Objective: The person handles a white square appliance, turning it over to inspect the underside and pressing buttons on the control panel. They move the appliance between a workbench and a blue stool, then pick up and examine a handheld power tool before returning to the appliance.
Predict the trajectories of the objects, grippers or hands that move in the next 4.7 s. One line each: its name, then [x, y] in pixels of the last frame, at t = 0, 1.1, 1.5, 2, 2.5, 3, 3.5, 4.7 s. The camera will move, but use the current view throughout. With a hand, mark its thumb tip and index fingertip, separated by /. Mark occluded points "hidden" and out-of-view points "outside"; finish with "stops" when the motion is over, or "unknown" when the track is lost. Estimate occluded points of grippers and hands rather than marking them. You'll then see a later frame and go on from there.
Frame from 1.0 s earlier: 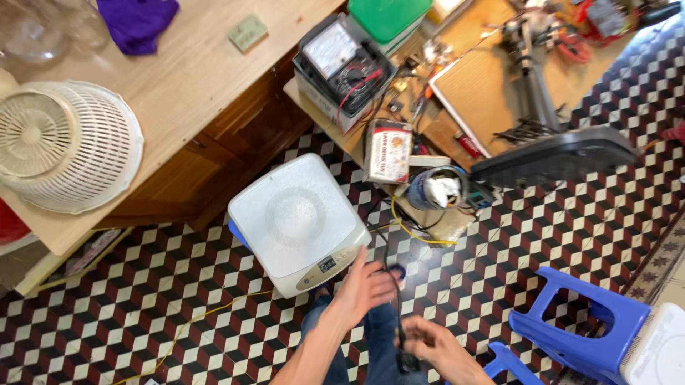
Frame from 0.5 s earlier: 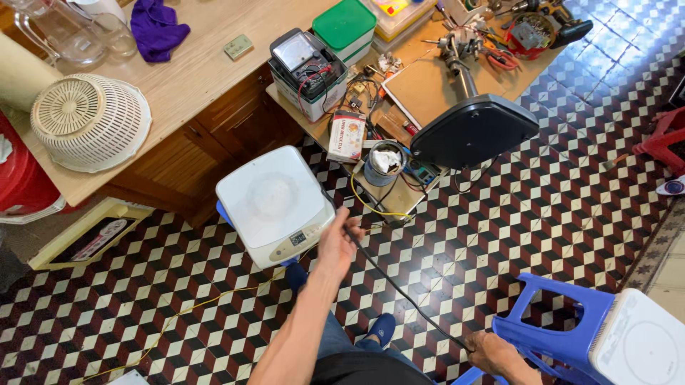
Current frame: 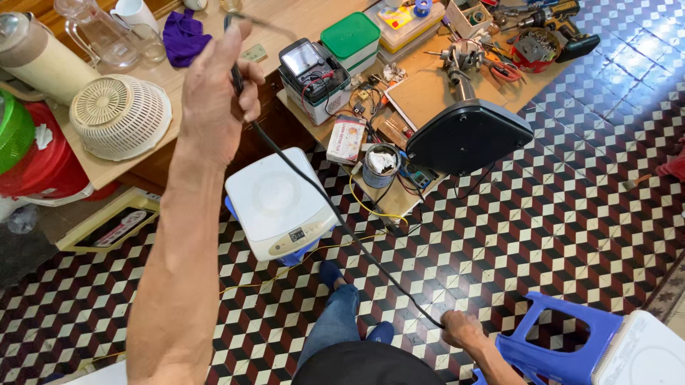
black power cord: [334, 211] [325, 32] [441, 38] [536, 100] [563, 203] [491, 216] [445, 184] [427, 169]
white power strip: [374, 148] [375, 125] [389, 112] [392, 132] [404, 143] [401, 181] [399, 189] [393, 179]
left hand: [239, 41]/[261, 43] [118, 44]/[165, 55] [288, 179]/[305, 177] [352, 229]/[346, 244] [379, 167]/[390, 190] [400, 181]/[405, 190] [400, 192]/[400, 202] [398, 176]/[393, 189]
right hand: [448, 327]/[444, 325] [412, 8]/[411, 19] outside [554, 38]/[528, 45] [581, 155]/[546, 161] [500, 183]/[496, 189] [421, 200]/[428, 188] [398, 197]/[403, 192]

